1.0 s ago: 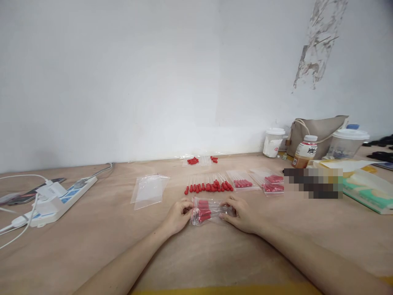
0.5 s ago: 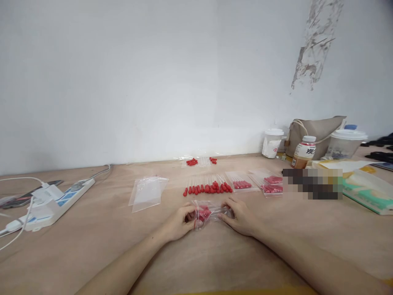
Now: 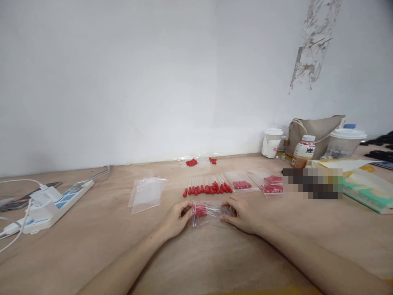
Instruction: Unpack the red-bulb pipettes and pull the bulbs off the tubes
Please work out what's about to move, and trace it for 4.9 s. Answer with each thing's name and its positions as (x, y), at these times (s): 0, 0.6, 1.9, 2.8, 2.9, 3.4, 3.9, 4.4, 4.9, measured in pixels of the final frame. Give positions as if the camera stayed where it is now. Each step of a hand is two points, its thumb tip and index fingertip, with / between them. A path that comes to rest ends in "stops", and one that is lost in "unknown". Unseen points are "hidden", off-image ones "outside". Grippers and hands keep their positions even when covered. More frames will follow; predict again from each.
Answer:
bunch of red-bulb pipettes: (201, 210) (195, 206) (192, 182) (188, 189) (188, 189) (188, 189) (188, 189) hidden hidden
bunch of red-bulb pipettes: hidden (206, 213) (206, 213) (205, 212) (206, 213) (201, 214) (158, 190) (193, 185) (194, 186)
left hand: (195, 209)/(200, 210) (196, 205)/(196, 206) (198, 182)/(197, 181) (204, 224)/(207, 210) (204, 222)/(206, 212) (199, 216)/(199, 217) (158, 190)/(156, 188) (194, 186)/(195, 184) (200, 193)/(199, 187)

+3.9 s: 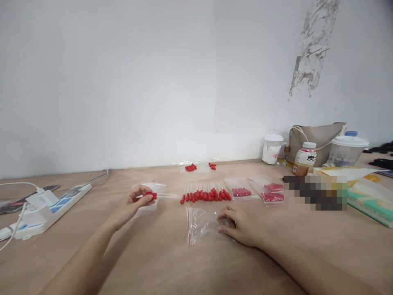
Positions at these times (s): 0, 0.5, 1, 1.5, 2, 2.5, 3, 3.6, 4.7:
clear zip bag: (206, 225) (206, 225) (206, 224) (206, 225) (206, 225) (207, 226) (207, 226) (209, 232) (144, 199)
bunch of red-bulb pipettes: (155, 196) (191, 191) (192, 192) (193, 193) (189, 194) (189, 194) (187, 193) (187, 193) hidden
left hand: (154, 196)/(153, 194) (192, 193)/(194, 190) (198, 200)/(197, 193) (193, 194)/(195, 194) (188, 194)/(190, 192) (188, 192)/(188, 192) (186, 203)/(190, 198) (190, 244)/(201, 232) (139, 196)/(133, 191)
right hand: (222, 229)/(220, 222) (222, 229)/(220, 222) (221, 228)/(219, 221) (222, 229)/(220, 222) (222, 229)/(220, 222) (222, 229)/(220, 222) (222, 229)/(218, 221) (227, 244)/(215, 212) (249, 193)/(249, 194)

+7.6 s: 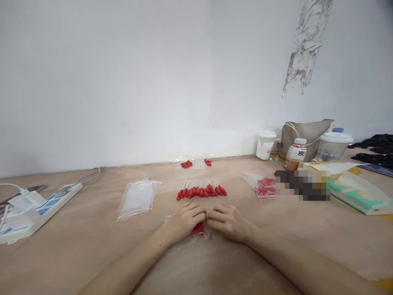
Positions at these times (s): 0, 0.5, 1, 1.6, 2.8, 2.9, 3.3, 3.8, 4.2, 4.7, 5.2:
clear zip bag: (192, 231) (187, 230) (190, 226) (189, 223) (191, 225) stops
bunch of red-bulb pipettes: hidden hidden hidden (196, 217) (225, 173) (221, 175) (216, 184) (220, 178) (223, 186) stops
left hand: (204, 220)/(205, 221) (196, 213)/(201, 214) (182, 230)/(187, 211) (185, 226)/(189, 215) (182, 227)/(188, 217) (182, 227)/(187, 217) (182, 227)/(187, 218) (183, 227)/(187, 217) (182, 227)/(187, 218) (182, 227)/(187, 215) (185, 226)/(190, 211)
right hand: (210, 222)/(212, 225) (212, 228)/(210, 229) (204, 226)/(200, 222) (198, 226)/(198, 216) (224, 174)/(226, 172) (221, 178)/(220, 175) (216, 188)/(214, 183) (222, 179)/(218, 179) (228, 189)/(225, 188) (230, 186)/(227, 186) (204, 223)/(201, 223)

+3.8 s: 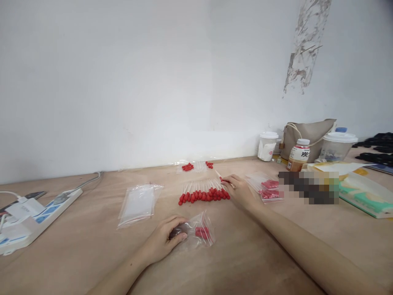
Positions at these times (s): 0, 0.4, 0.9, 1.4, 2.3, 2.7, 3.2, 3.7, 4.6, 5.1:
clear zip bag: (195, 232) (195, 233) (196, 232) (196, 230) (199, 232) (199, 236) (200, 235) (201, 233) (182, 231) (138, 204)
bunch of red-bulb pipettes: (223, 181) (227, 189) (230, 190) (229, 192) (229, 192) hidden hidden hidden hidden hidden
bunch of red-bulb pipettes: (200, 233) (200, 233) (200, 233) (201, 228) (211, 217) (223, 210) (231, 177) (224, 190) (224, 191) hidden
left hand: (186, 234)/(190, 223) (186, 234)/(190, 224) (185, 233)/(190, 221) (188, 233)/(193, 217) (189, 242)/(196, 220) (187, 244)/(194, 220) (188, 243)/(194, 220) (186, 237)/(194, 220) (172, 216)/(168, 220) (133, 207)/(136, 204)
right hand: (224, 182)/(221, 182) (231, 192)/(228, 191) (233, 190)/(230, 189) (208, 230)/(205, 230) (216, 221)/(210, 213) (229, 201)/(227, 201) (234, 182)/(231, 178) (226, 191)/(220, 189) (254, 184)/(260, 179) (268, 185)/(270, 187)

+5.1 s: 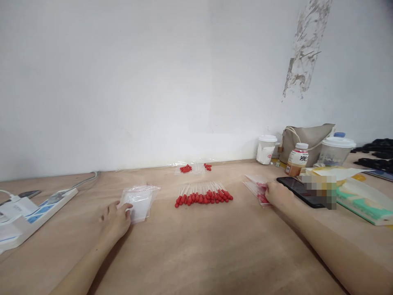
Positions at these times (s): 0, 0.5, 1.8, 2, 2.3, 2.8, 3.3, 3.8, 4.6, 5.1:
clear zip bag: (257, 188) (253, 175) (192, 262) (193, 262) (191, 262) (191, 262) (192, 257) (191, 258) (187, 251) (191, 247)
left hand: (129, 209)/(132, 205) (148, 218)/(152, 207) (209, 234)/(219, 234) (210, 234)/(214, 238) (209, 234)/(208, 239) (208, 233)/(209, 238) (203, 225)/(203, 234) (205, 228)/(204, 232) (201, 228)/(201, 230) (187, 253)/(194, 227)
right hand: (266, 188)/(268, 190) (262, 169)/(261, 173) (207, 242)/(212, 222) (209, 242)/(211, 224) (212, 242)/(211, 225) (211, 243)/(210, 225) (216, 239)/(211, 229) (216, 237)/(215, 240) (215, 253)/(215, 246) (207, 236)/(201, 233)

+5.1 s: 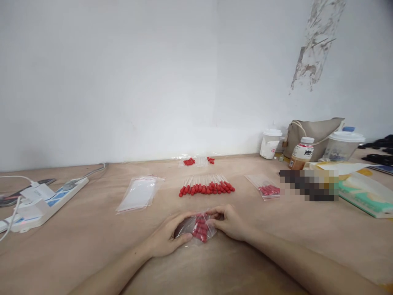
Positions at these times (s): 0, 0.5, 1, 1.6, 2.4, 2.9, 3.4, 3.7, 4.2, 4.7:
bunch of red-bulb pipettes: hidden (200, 219) (202, 221) (219, 205) (207, 182) (211, 187) (211, 186) hidden hidden hidden
bunch of red-bulb pipettes: hidden hidden hidden (192, 221) (192, 221) (192, 221) (199, 224) (202, 221) (204, 219) (221, 203)
left hand: (190, 236)/(196, 214) (189, 227)/(195, 214) (189, 227)/(194, 214) (184, 227)/(191, 215) (183, 229)/(190, 216) (184, 229)/(190, 214) (190, 229)/(195, 214) (193, 225)/(197, 213) (192, 228)/(196, 212) (187, 233)/(195, 216)
right hand: (208, 222)/(202, 220) (204, 231)/(201, 220) (207, 229)/(203, 218) (224, 206)/(222, 202) (202, 183)/(201, 182) (210, 196)/(213, 197) (207, 239)/(201, 224) (207, 242)/(203, 220) (208, 225)/(205, 218) (230, 197)/(226, 194)

